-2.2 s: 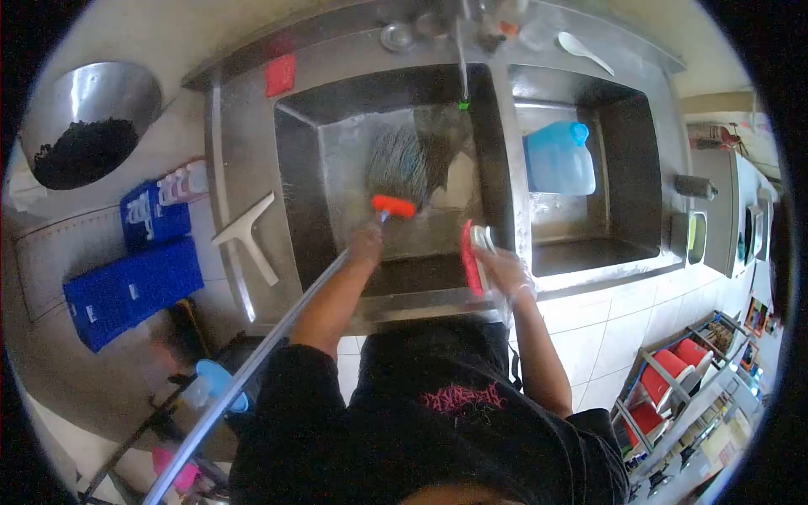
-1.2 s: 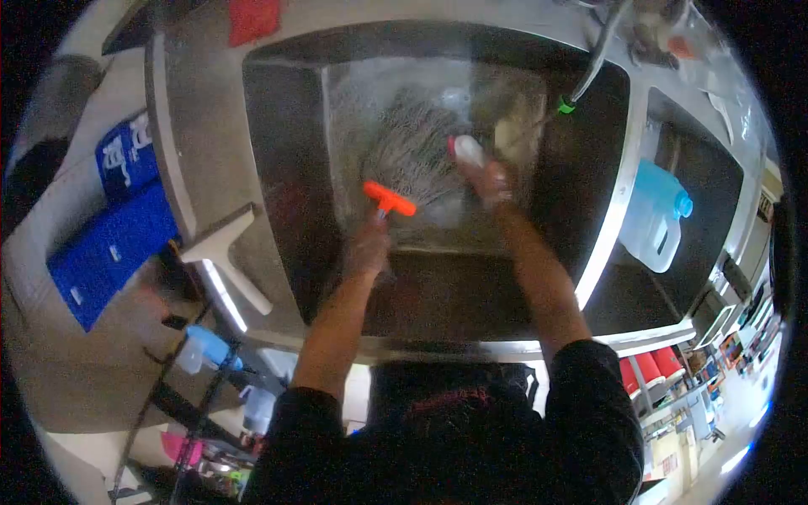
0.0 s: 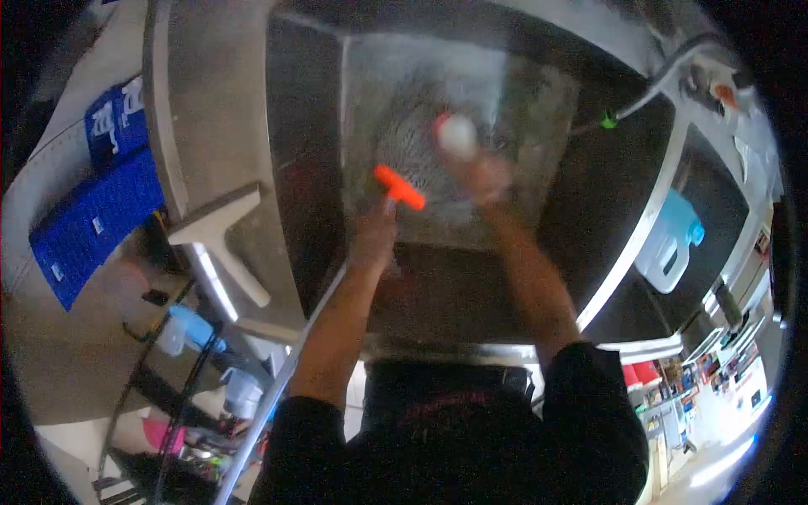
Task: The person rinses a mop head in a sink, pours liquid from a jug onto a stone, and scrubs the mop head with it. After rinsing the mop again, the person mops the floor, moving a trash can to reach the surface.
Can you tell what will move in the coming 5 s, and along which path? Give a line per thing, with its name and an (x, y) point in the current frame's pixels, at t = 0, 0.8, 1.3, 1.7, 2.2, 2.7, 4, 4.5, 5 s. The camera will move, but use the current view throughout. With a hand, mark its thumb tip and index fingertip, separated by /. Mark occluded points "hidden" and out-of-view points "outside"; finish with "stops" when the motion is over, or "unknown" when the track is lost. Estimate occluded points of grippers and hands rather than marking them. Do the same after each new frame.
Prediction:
string mop with orange head and blue handle: (399, 188) (401, 196) (399, 188) (401, 188) (401, 189) (404, 189) (401, 188) (453, 181) (434, 326)
white scrub brush with red bristles: (456, 135) (372, 164) (450, 86) (487, 106) (441, 186) (466, 189) (456, 80) (532, 284) (548, 258)
left hand: (396, 210)/(387, 203) (392, 207)/(386, 204) (394, 210)/(386, 206) (396, 208)/(390, 206) (396, 208)/(388, 203) (398, 208)/(389, 201) (399, 206)/(389, 201) (410, 239)/(394, 207) (300, 360)/(289, 321)
right hand: (456, 172)/(463, 169) (394, 145)/(400, 132) (438, 131)/(449, 118) (459, 155)/(473, 144) (438, 201)/(450, 192) (460, 207)/(469, 205) (453, 112)/(470, 110) (534, 298)/(543, 288) (551, 293)/(566, 273)

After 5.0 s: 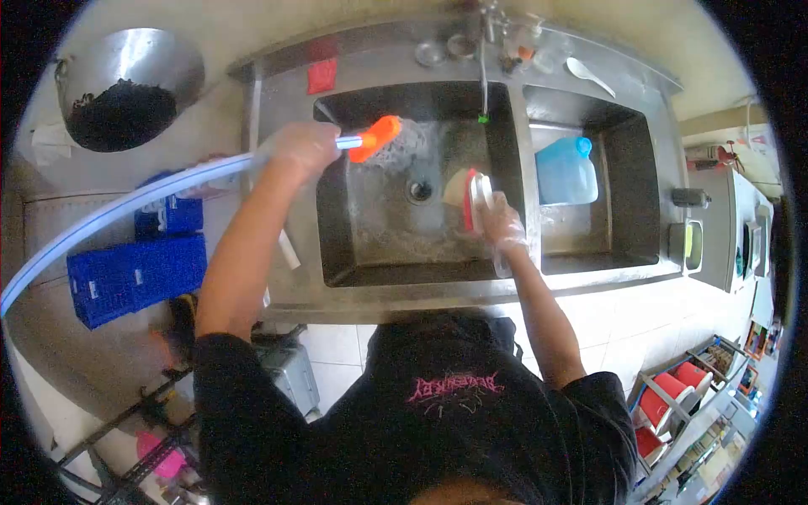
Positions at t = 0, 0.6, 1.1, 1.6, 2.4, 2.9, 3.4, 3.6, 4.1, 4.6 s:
string mop with orange head and blue handle: (374, 139) (326, 168) (361, 230) (442, 220) (484, 150) (477, 142) (487, 139) (488, 144) (484, 136) (490, 160)
white scrub brush with red bristles: (477, 199) (369, 65) stops
left hand: (331, 149)/(328, 148) (281, 169)/(281, 172) (373, 176)/(372, 166) (506, 239)/(521, 262) (454, 157)/(454, 180) (455, 128)/(467, 121) (466, 125)/(485, 131) (471, 129)/(483, 134) (472, 119)/(486, 126) (469, 126)/(482, 131)
right hand: (478, 204)/(488, 197) (367, 69)/(369, 54) (372, 65)/(355, 64) (574, 302)/(590, 295) (500, 267)/(503, 285) (501, 239)/(505, 265) (520, 239)/(512, 255) (524, 235)/(516, 250) (507, 257)/(516, 257) (519, 284)/(527, 288)

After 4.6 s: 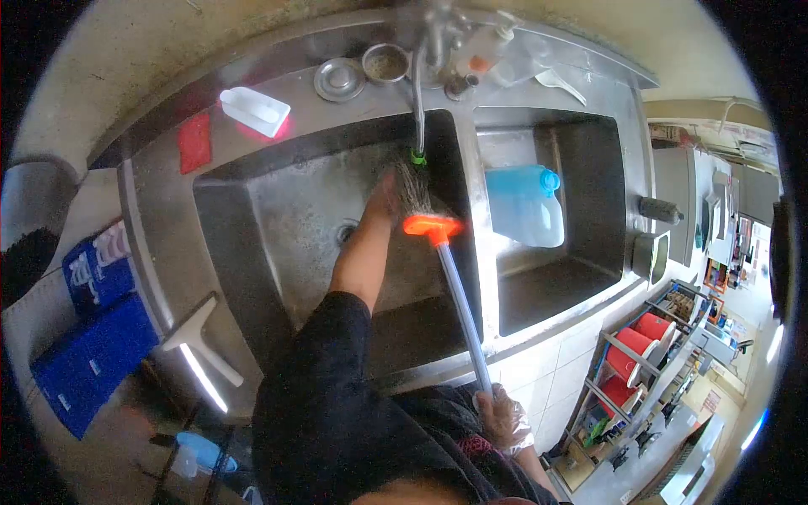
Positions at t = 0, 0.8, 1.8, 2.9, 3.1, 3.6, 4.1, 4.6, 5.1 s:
string mop with orange head and blue handle: (433, 229) (429, 237) (427, 196) (422, 226) (426, 231) (438, 222) (415, 220) (428, 232) (437, 217)
left hand: (399, 165)/(416, 168) (383, 155)/(408, 163) (406, 155)/(433, 169) (405, 168)/(419, 174) (408, 176)/(421, 183) (384, 184)/(415, 189) (403, 171)/(420, 176) (407, 173)/(422, 180) (398, 179)/(427, 188)
right hand: (481, 399)/(489, 392) (480, 424)/(491, 417) (474, 376)/(481, 374) (470, 391)/(483, 384) (474, 393)/(482, 389) (482, 411)/(491, 404) (464, 393)/(477, 387) (475, 406)/(486, 399) (482, 407)/(489, 403)

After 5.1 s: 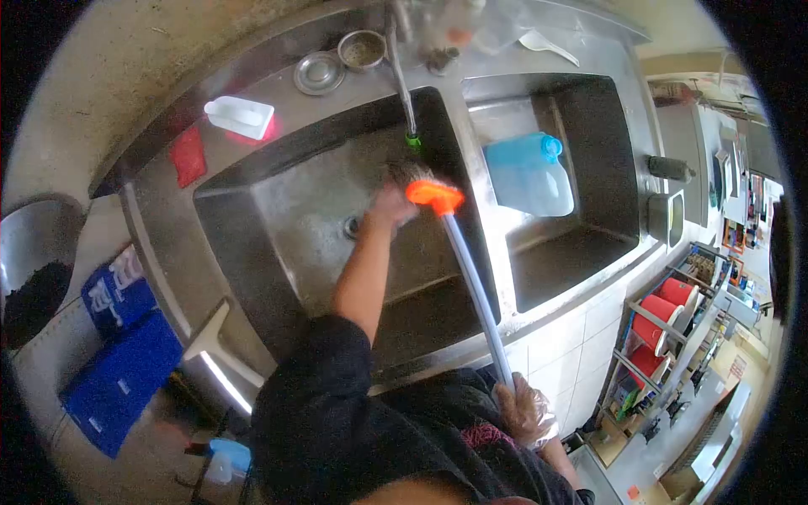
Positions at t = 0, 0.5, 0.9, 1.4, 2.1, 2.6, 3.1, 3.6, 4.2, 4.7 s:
string mop with orange head and blue handle: (436, 196) (424, 200) (431, 210) (418, 203) (430, 185) (417, 169) (417, 188) (430, 214) (414, 277) (389, 241)
left hand: (393, 162)/(425, 169) (407, 145)/(423, 150) (400, 145)/(418, 147) (412, 172)/(430, 180) (397, 139)/(421, 147) (397, 140)/(413, 146) (387, 143)/(405, 143) (393, 153)/(411, 153) (384, 287)/(447, 241) (416, 226)/(404, 205)
right hand: (500, 389)/(509, 385) (487, 398)/(491, 377) (497, 393)/(505, 390) (489, 384)/(501, 384) (492, 381)/(500, 366) (479, 345)/(486, 336) (484, 361)/(493, 355) (502, 414)/(515, 400) (511, 484)/(527, 469) (464, 451)/(475, 437)

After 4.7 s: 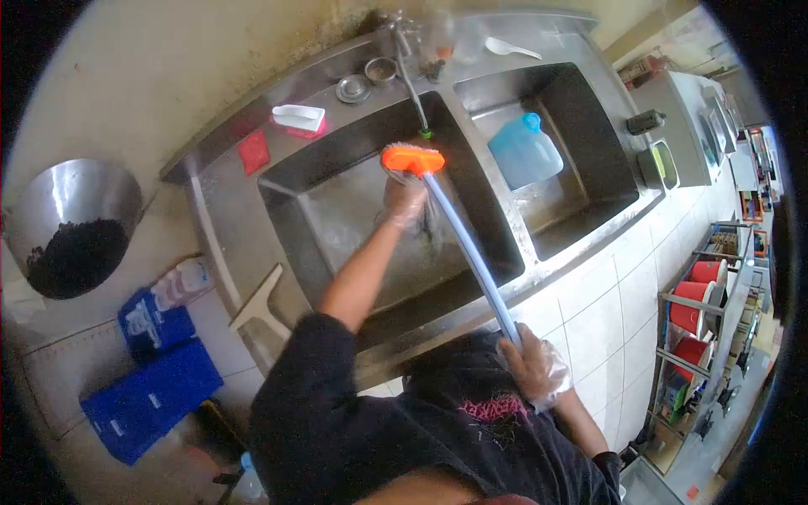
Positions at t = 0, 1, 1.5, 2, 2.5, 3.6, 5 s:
string mop with orange head and blue handle: (414, 160) (418, 158) (464, 154) (458, 161) (449, 140) (455, 131) (448, 136)
left hand: (435, 172)/(423, 156) (406, 164)/(397, 165) (436, 202)/(404, 182) (435, 177)/(421, 175) (433, 154)/(421, 143) (391, 165)/(427, 156) (374, 180)/(419, 155)
right hand: (506, 340)/(516, 337) (505, 338)/(496, 322) (535, 330)/(528, 323) (538, 328)/(529, 318) (535, 309)/(519, 310) (546, 325)/(539, 325) (546, 323)/(538, 315)

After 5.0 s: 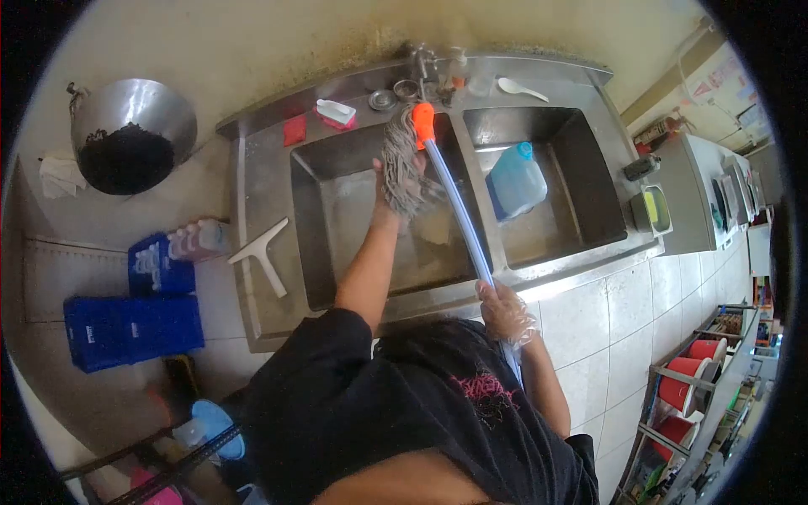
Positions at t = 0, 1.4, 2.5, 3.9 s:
string mop with orange head and blue handle: (423, 124) (430, 122) (429, 159) (703, 377)
left hand: (372, 155)/(407, 143) (377, 149)/(406, 140) (419, 205)/(398, 184) (434, 58)/(433, 52)
right hand: (482, 282)/(483, 287) (485, 279)/(482, 295) (479, 300)/(483, 303) (583, 477)/(585, 475)

